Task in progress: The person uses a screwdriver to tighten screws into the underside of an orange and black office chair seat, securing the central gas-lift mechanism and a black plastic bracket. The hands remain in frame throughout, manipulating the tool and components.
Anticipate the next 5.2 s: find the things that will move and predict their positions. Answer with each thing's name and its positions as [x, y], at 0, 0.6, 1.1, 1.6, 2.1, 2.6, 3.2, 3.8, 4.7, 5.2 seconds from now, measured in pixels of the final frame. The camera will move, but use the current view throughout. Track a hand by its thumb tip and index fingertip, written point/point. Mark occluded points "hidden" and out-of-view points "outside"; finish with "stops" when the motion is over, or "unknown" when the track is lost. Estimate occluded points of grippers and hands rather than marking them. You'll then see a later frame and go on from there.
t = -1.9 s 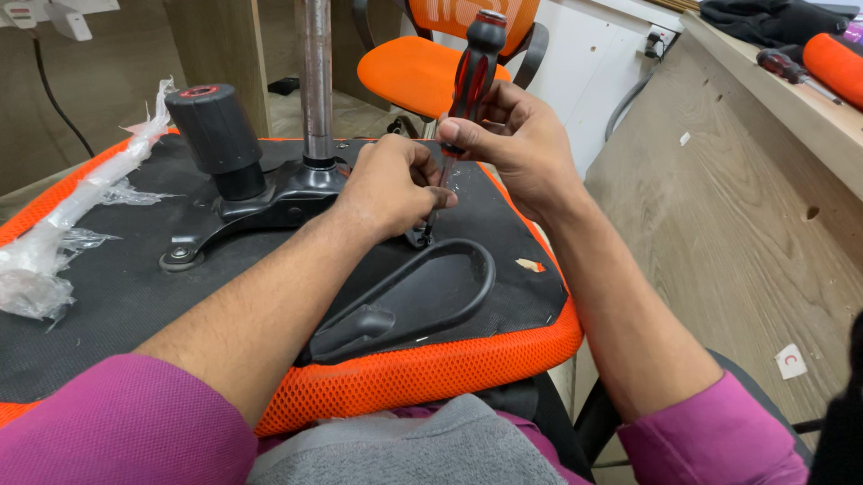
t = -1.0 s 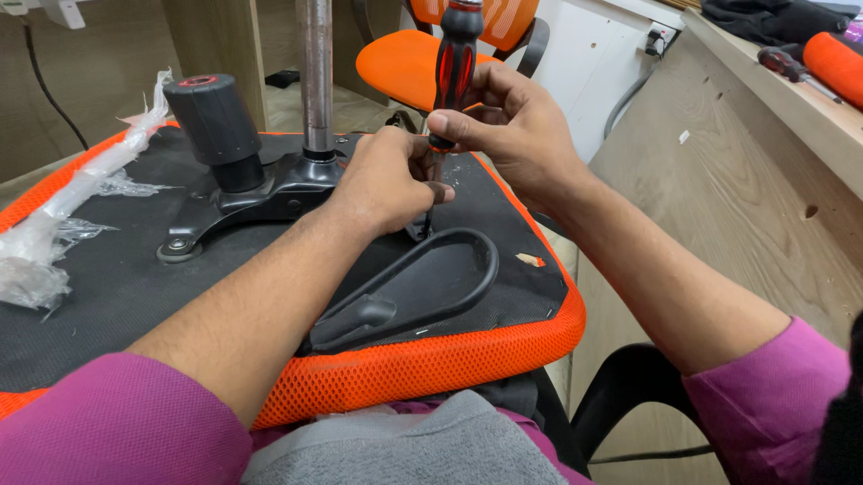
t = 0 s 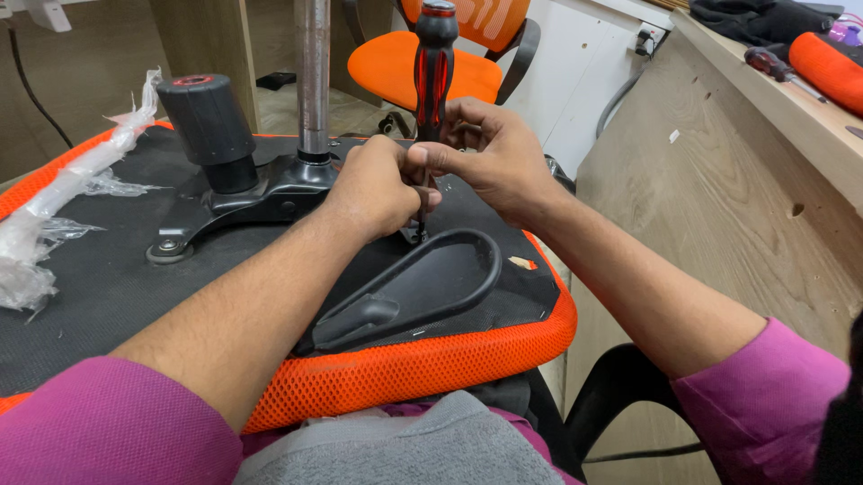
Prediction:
red and black screwdriver: [429, 117] [418, 125] [421, 124] [423, 126] [450, 126] [455, 126] [454, 130] [459, 126] stops
left hand: [432, 196]/[426, 195] [431, 202]/[420, 202] [431, 205]/[426, 202] [427, 201]/[428, 202] [432, 204]/[424, 202] [437, 206]/[431, 200] [431, 214]/[430, 206] stops
right hand: [417, 157]/[423, 132] [409, 164]/[412, 146] [407, 155]/[409, 150] [437, 147]/[443, 134] [439, 142]/[437, 119] [433, 140]/[437, 118] [436, 151]/[442, 121] [444, 159]/[441, 118] [441, 144]/[439, 117] [448, 147]/[442, 117]

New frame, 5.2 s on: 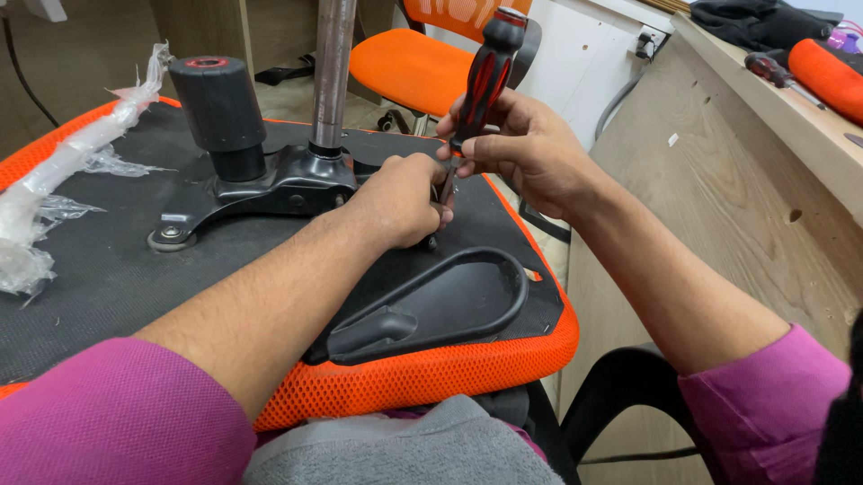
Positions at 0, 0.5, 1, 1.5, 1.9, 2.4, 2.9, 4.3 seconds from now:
right hand: [462, 146]/[456, 115] [469, 149]/[459, 102] [461, 145]/[455, 97] [463, 141]/[460, 103] [450, 142]/[450, 112] [450, 137]/[452, 111] [458, 148]/[448, 112] [454, 137]/[453, 102]

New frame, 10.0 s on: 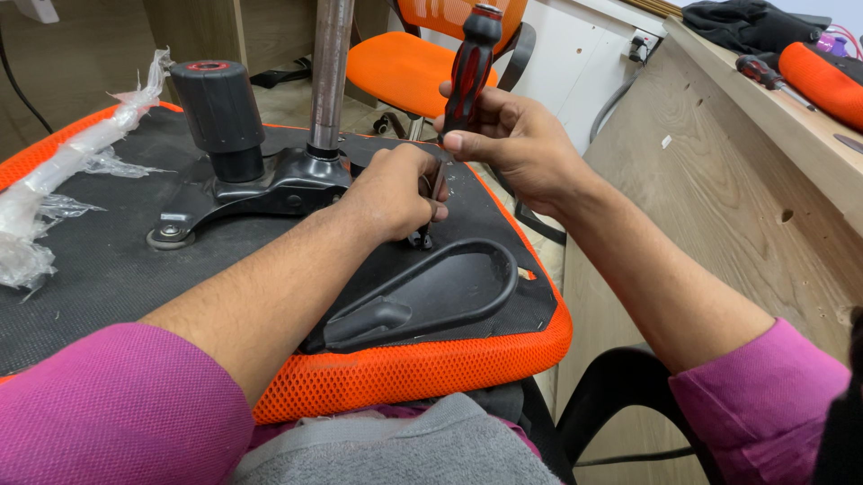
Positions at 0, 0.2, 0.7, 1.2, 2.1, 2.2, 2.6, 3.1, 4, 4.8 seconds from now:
left hand: [438, 213]/[436, 202] [427, 223]/[433, 209] [427, 229]/[429, 205] [417, 225]/[429, 206] [424, 240]/[426, 202] [425, 237]/[426, 201] [430, 240]/[431, 207] [431, 237]/[430, 209] [435, 229]/[434, 202] [433, 215]/[433, 203]
right hand: [447, 140]/[443, 96] [453, 138]/[438, 99] [436, 141]/[441, 101] [431, 137]/[440, 133] [452, 127]/[442, 92] [447, 125]/[441, 100] [434, 132]/[450, 108] [439, 141]/[440, 113] [449, 132]/[451, 99] [448, 139]/[437, 96]

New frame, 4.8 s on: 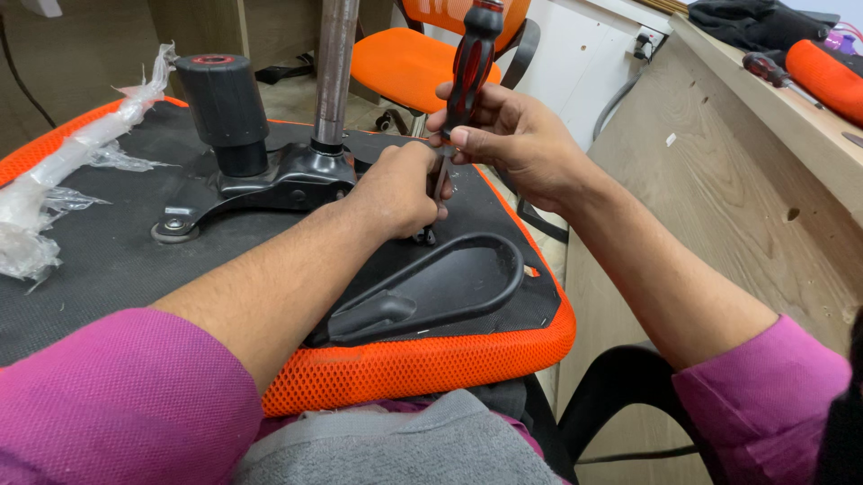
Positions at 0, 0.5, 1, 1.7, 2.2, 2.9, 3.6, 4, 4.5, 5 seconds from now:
right hand: [455, 135]/[443, 92] [452, 134]/[451, 92] [451, 126]/[449, 106] [447, 127]/[453, 112] [457, 125]/[450, 92] [450, 129]/[449, 102] [451, 126]/[455, 98] [456, 127]/[453, 91] [452, 138]/[451, 90] [453, 129]/[450, 105]

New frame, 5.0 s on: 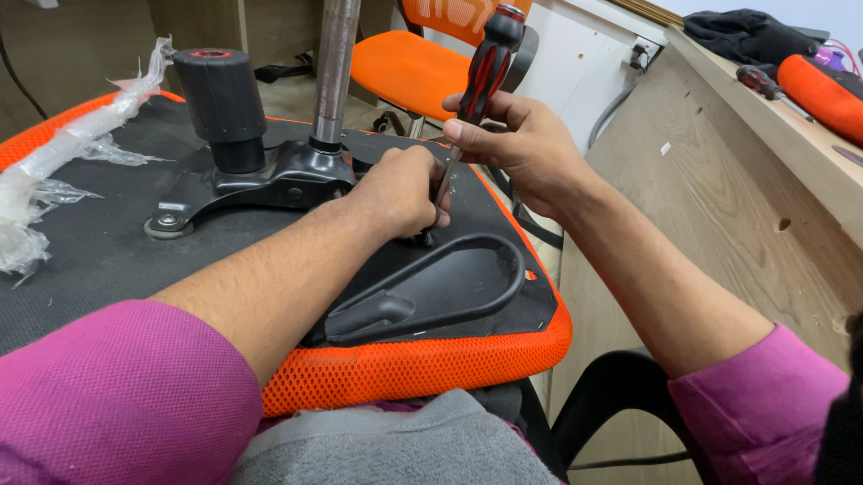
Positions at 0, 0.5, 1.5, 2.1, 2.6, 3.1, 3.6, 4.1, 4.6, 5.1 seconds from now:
left hand: [439, 223]/[437, 210] [439, 224]/[434, 211] [438, 215]/[439, 207] [436, 221]/[434, 203] [442, 216]/[438, 198] [433, 204]/[437, 198] [441, 212]/[438, 202] stops

